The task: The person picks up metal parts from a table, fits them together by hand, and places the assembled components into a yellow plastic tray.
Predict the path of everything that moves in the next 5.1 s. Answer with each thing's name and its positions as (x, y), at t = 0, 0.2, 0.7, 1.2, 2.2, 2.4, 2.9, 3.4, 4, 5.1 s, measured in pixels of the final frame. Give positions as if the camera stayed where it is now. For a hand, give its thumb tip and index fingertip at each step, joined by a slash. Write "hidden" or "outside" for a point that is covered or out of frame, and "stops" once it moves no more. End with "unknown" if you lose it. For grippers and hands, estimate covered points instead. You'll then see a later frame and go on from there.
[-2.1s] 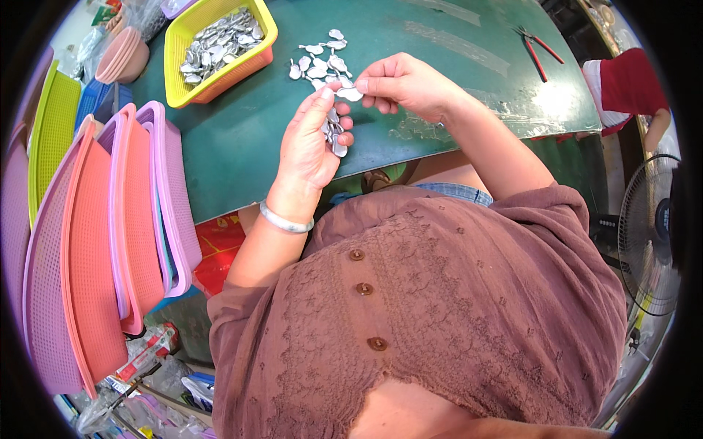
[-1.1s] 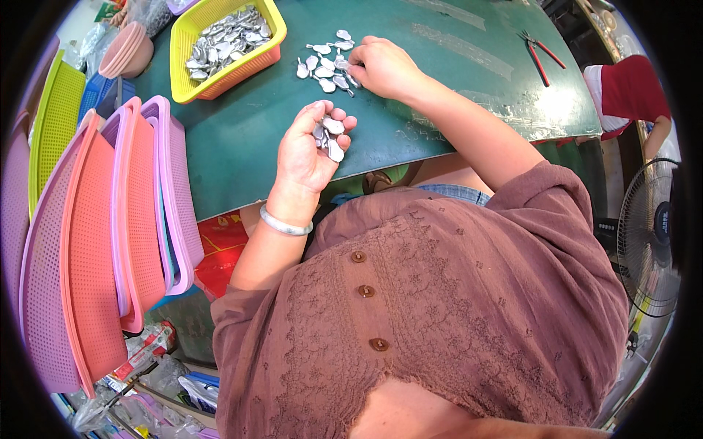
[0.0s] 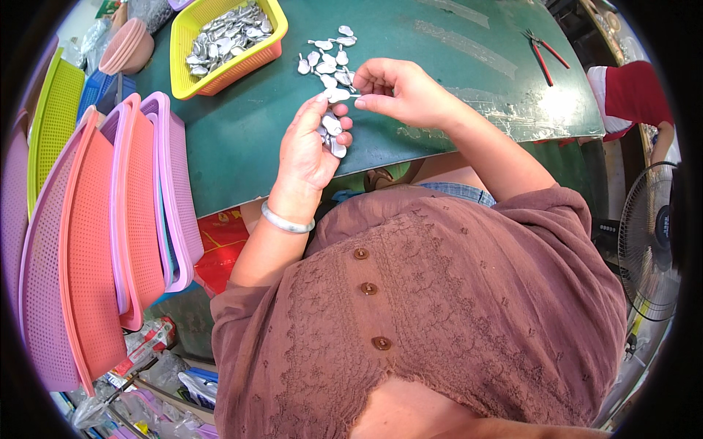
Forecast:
silver leaf-shaped metal part: (338, 95) (337, 96) (335, 96) (332, 115) hidden hidden hidden hidden hidden hidden
silver leaf-shaped metal part: hidden (353, 78) (353, 78) (357, 76) (363, 72) (363, 67) (357, 90) (335, 112) hidden hidden
silver leaf-shaped metal part: (342, 78) (342, 78) (342, 78) (342, 78) (342, 78) (342, 78) (342, 78) (342, 78) (355, 86) hidden
left hand: (319, 99)/(329, 96) (319, 98)/(331, 92) (314, 99)/(330, 94) (316, 100)/(330, 100) (332, 108)/(334, 98) (334, 107)/(338, 97) (336, 90)/(345, 87) (317, 95)/(334, 95) (329, 103)/(337, 98) (309, 106)/(317, 99)
right hand: (362, 103)/(359, 88) (359, 100)/(359, 103) (355, 104)/(358, 100) (356, 103)/(357, 96) (375, 76)/(375, 74) (375, 71)/(374, 71) (372, 84)/(367, 87) (384, 85)/(380, 77) (380, 93)/(379, 87) (346, 73)/(347, 69)

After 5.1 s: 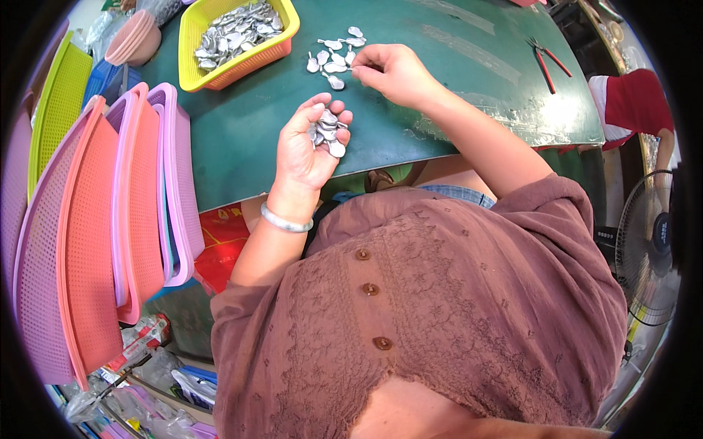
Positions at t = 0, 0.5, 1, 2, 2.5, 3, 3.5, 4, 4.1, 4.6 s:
bunch of silver metal parts: (327, 132) (334, 133) (325, 131) (331, 130) (315, 123) hidden hidden hidden hidden hidden
silver leaf-shaped metal part: (334, 68) (339, 91) (328, 103) hidden hidden hidden hidden hidden hidden hidden
silver leaf-shaped metal part: (336, 82) (336, 82) (336, 82) (338, 99) (324, 104) hidden hidden hidden hidden hidden
silver leaf-shaped metal part: (350, 57) (350, 57) (350, 57) (350, 57) (350, 57) (352, 54) (348, 66) (317, 101) (314, 105) (323, 109)
silver leaf-shaped metal part: (338, 59) (338, 59) (338, 59) (338, 59) (338, 59) (338, 59) (338, 59) (338, 59) (340, 61) (329, 83)
left hand: (318, 103)/(325, 97) (322, 98)/(334, 90) (308, 97)/(331, 93) (318, 98)/(329, 93) (297, 91)/(308, 88) (241, 1)/(232, 1) (323, 71)/(332, 64) (307, 89)/(309, 82) (308, 92)/(310, 83) (309, 79)/(322, 72)
right hand: (355, 73)/(356, 69) (367, 95)/(364, 88) (360, 95)/(355, 80) (359, 103)/(355, 96) (384, 85)/(380, 76) (348, 63)/(355, 55) (356, 60)/(354, 70) (343, 64)/(345, 54) (346, 65)/(346, 57) (347, 90)/(342, 76)

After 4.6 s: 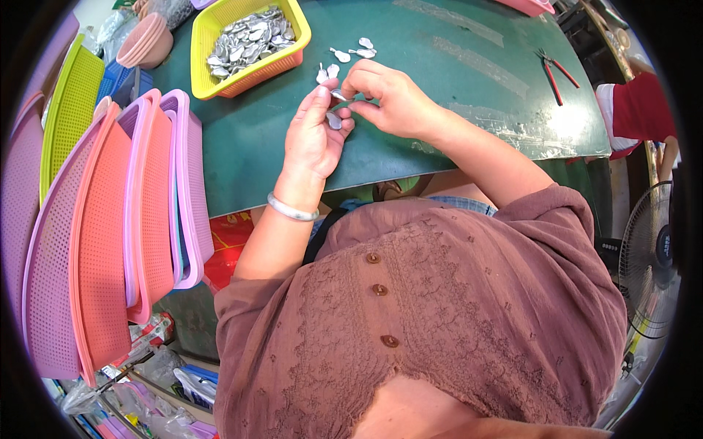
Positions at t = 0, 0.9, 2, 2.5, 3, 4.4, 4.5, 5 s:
small bunch of silver metal parts: hidden (324, 128) (318, 126) (316, 135) (324, 132) (340, 128) stops
silver leaf-shaped metal part: (333, 71) (338, 83) (319, 114) hidden hidden hidden hidden hidden
silver leaf-shaped metal part: (322, 76) (322, 76) (321, 76) (325, 79) (331, 113) hidden hidden hidden
silver leaf-shaped metal part: (342, 56) (342, 56) (342, 56) (342, 56) (342, 56) (339, 100) (340, 101) hidden
left hand: (320, 91)/(333, 84) (315, 104)/(322, 99) (308, 109)/(314, 106) (303, 107)/(315, 103) (312, 104)/(323, 108) (328, 104)/(342, 91) (327, 104)/(343, 91) (328, 104)/(343, 98)
right hand: (357, 102)/(353, 89) (345, 81)/(347, 81) (325, 77)/(329, 73) (333, 76)/(336, 80) (347, 74)/(350, 69) (358, 113)/(356, 101) (358, 114)/(355, 102) (371, 60)/(371, 52)

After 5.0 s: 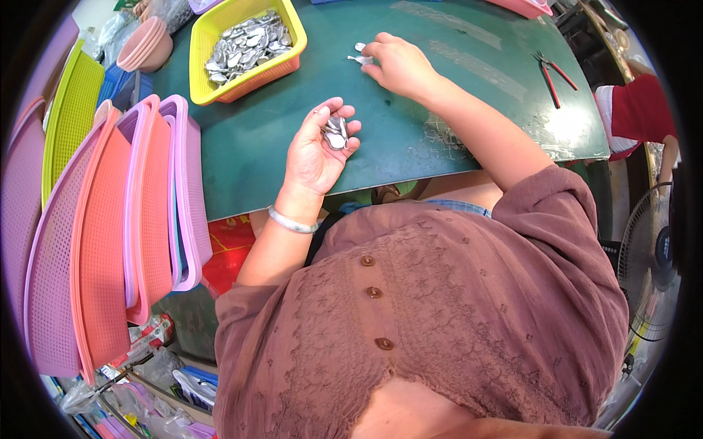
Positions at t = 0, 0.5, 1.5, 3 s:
silver leaf-shaped metal part: (365, 60) (357, 73) hidden hidden
silver leaf-shaped metal part: (360, 46) (360, 46) (348, 71) hidden
left hand: (324, 110)/(339, 104) (328, 110)/(343, 103) (336, 115)/(344, 106) (289, 65)/(281, 62)
right hand: (367, 65)/(367, 56) (364, 69)/(365, 75) (370, 72)/(368, 66) (493, 132)/(497, 128)

